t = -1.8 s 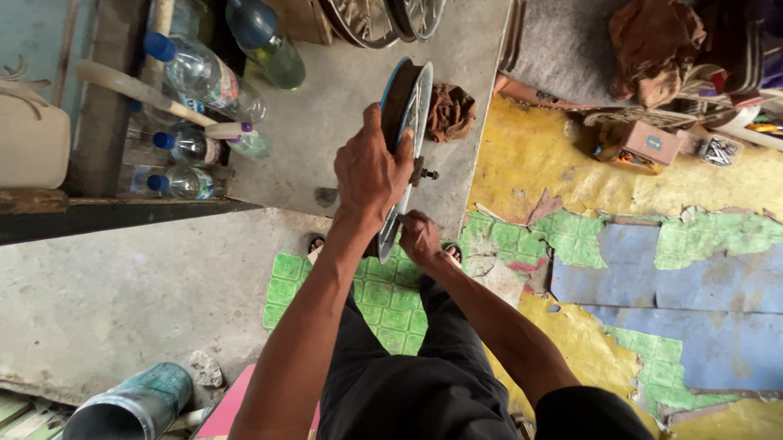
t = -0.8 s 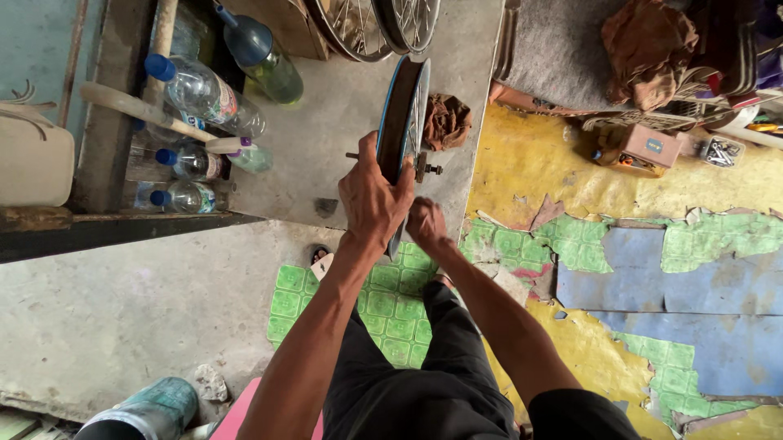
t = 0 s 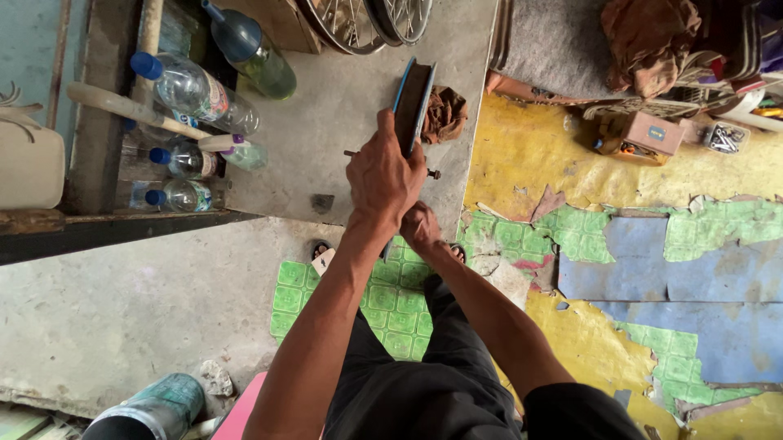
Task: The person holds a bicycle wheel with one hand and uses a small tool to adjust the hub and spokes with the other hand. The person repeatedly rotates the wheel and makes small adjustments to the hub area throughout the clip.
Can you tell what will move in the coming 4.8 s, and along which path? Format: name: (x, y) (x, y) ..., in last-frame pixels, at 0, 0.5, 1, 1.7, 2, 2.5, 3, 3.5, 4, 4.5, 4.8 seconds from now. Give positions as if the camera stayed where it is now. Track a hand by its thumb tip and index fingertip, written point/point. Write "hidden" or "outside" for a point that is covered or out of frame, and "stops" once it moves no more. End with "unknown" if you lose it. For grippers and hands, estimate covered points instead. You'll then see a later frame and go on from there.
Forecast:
small dark hand tool: hidden hidden hidden hidden hidden hidden (405, 189) (400, 204) (395, 219) (403, 218) (407, 217)
left hand: (416, 143)/(390, 114) (416, 141)/(390, 116) (414, 142)/(388, 119) (412, 143)/(387, 120) (409, 141)/(383, 118) (404, 151)/(380, 127) (399, 126)/(373, 121) (403, 128)/(373, 125) (398, 128)/(371, 127) (412, 130)/(384, 130) (411, 134)/(381, 131)
right hand: (399, 218)/(398, 218) (402, 226)/(401, 225) (403, 221)/(396, 218) (396, 212)/(395, 211) (405, 209)/(398, 205) (405, 198)/(403, 198) (405, 191)/(394, 186) (407, 206)/(402, 201) (402, 221)/(393, 212) (399, 223)/(396, 220) (399, 226)/(397, 226)

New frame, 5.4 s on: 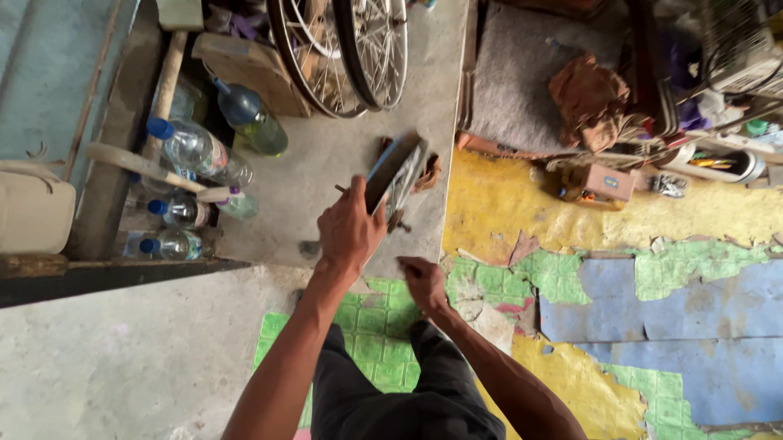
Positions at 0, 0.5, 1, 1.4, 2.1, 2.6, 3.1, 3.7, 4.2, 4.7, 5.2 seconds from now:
small blue-rimmed bicycle wheel: (382, 200) (380, 210) (380, 217) (375, 217) (374, 201) (369, 200) (369, 198) (368, 198) (372, 199) (373, 201) (376, 206)
small dark hand tool: (400, 260) (464, 199) (431, 221) (410, 229) (377, 240) (379, 240) (377, 250) (386, 233) (381, 246) stops
left hand: (382, 201)/(364, 189) (371, 212)/(384, 185) (362, 200)/(354, 158) (394, 212)/(364, 185) (386, 165)/(359, 161) (379, 163)/(353, 156) (376, 160)/(353, 155) (374, 162)/(349, 153) (383, 163)/(359, 156) (381, 175)/(356, 170) (389, 195)/(366, 184)
right hand: (407, 266)/(399, 255) (469, 196)/(470, 186) (438, 224)/(433, 212) (396, 257)/(391, 248) (379, 239)/(373, 233) (382, 245)/(373, 234) (383, 248)/(373, 239) (387, 238)/(379, 233) (385, 243)/(377, 236) (378, 261)/(373, 254) (372, 248)/(374, 239)

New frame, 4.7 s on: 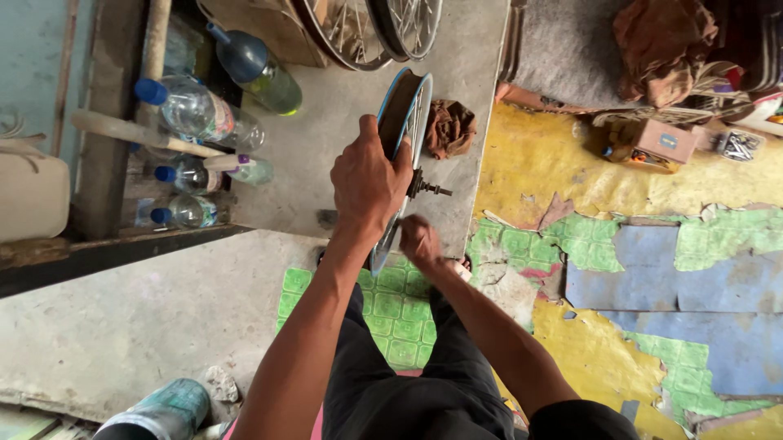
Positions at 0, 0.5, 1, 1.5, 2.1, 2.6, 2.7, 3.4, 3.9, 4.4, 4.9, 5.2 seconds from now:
left hand: (406, 141)/(378, 134) (415, 164)/(389, 151) (426, 171)/(396, 131) (413, 154)/(389, 124) (406, 152)/(382, 126) (395, 148)/(372, 124) (392, 149)/(372, 126) (395, 154)/(373, 128) (386, 158)/(365, 134) (388, 161)/(365, 141) (396, 167)/(374, 143) (396, 169)/(374, 146)
right hand: (400, 226)/(395, 219) (394, 213)/(396, 203) (397, 193)/(407, 174) (404, 216)/(395, 209) (400, 221)/(393, 218) (404, 218)/(396, 208) (401, 220)/(392, 210) (405, 218)/(397, 211) (402, 228)/(390, 218) (400, 233)/(391, 225) stops

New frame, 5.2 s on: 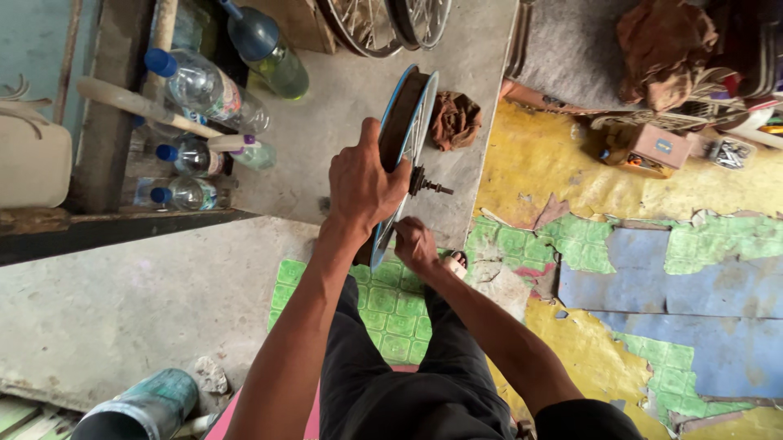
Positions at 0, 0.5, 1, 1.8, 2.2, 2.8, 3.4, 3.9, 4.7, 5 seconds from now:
small dark hand tool: (395, 224) hidden hidden (398, 208) (400, 203) (396, 214) (402, 205) (397, 217) (388, 241) (388, 236)
left hand: (402, 157)/(381, 133) (400, 177)/(377, 155) (405, 155)/(381, 142) (390, 157)/(369, 146) (396, 158)/(375, 145) (387, 155)/(367, 150) (391, 157)/(370, 152) (393, 162)/(373, 153) (399, 171)/(378, 163) (400, 183)/(384, 178)
right hand: (401, 227)/(391, 220) (411, 187)/(406, 187) (399, 215)/(393, 212) (401, 213)/(388, 209) (404, 207)/(393, 201) (401, 214)/(390, 210) (404, 211)/(394, 204) (401, 216)/(391, 210) (391, 237)/(383, 234) (390, 209)/(395, 206)

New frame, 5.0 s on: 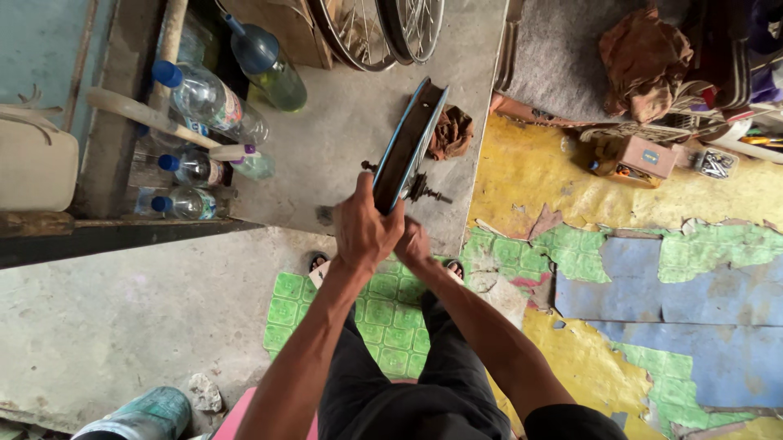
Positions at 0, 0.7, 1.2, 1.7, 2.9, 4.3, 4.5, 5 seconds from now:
small dark hand tool: (384, 246) (384, 235) (383, 227) hidden hidden hidden hidden hidden
left hand: (396, 191)/(381, 186) (414, 171)/(399, 106) (392, 156)/(376, 100) (404, 168)/(385, 107) (400, 175)/(381, 114) (408, 174)/(387, 133) (418, 179)/(398, 133) (417, 160)/(399, 123)
right hand: (386, 219)/(391, 216) (379, 220)/(380, 221) (389, 228)/(381, 219) (393, 224)/(383, 217) (390, 242)/(380, 235) (381, 244)/(383, 252) (375, 239)/(381, 235) (409, 221)/(404, 217)

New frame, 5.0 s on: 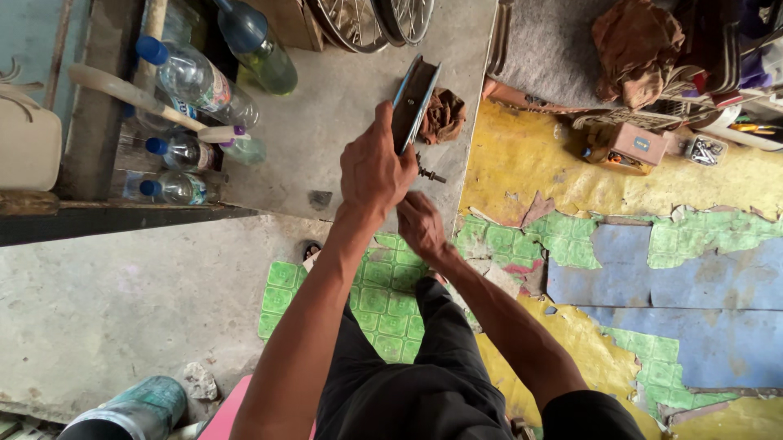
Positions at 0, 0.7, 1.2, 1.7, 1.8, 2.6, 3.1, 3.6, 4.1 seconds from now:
small blue-rimmed bicycle wheel: (395, 155) (388, 156) (383, 154) (383, 155) (383, 153) (377, 154) (381, 156) stops
small dark hand tool: hidden (376, 225) (387, 196) (370, 222) (369, 224) (366, 235) (361, 244) (366, 237) (385, 202)
left hand: (409, 143)/(390, 106) (383, 143)/(367, 110) (378, 175)/(351, 145) (380, 149)/(362, 122) (376, 145)/(357, 121) (365, 144)/(348, 122) (374, 150)/(355, 127) (371, 154)/(354, 135) (384, 175)/(350, 146)
right hand: (402, 207)/(397, 203) (382, 232)/(370, 230) (390, 199)/(382, 192) (376, 226)/(364, 218) (376, 229)/(366, 217) (373, 238)/(365, 231) (367, 250)/(359, 244) (373, 240)/(366, 235) (383, 204)/(385, 210)

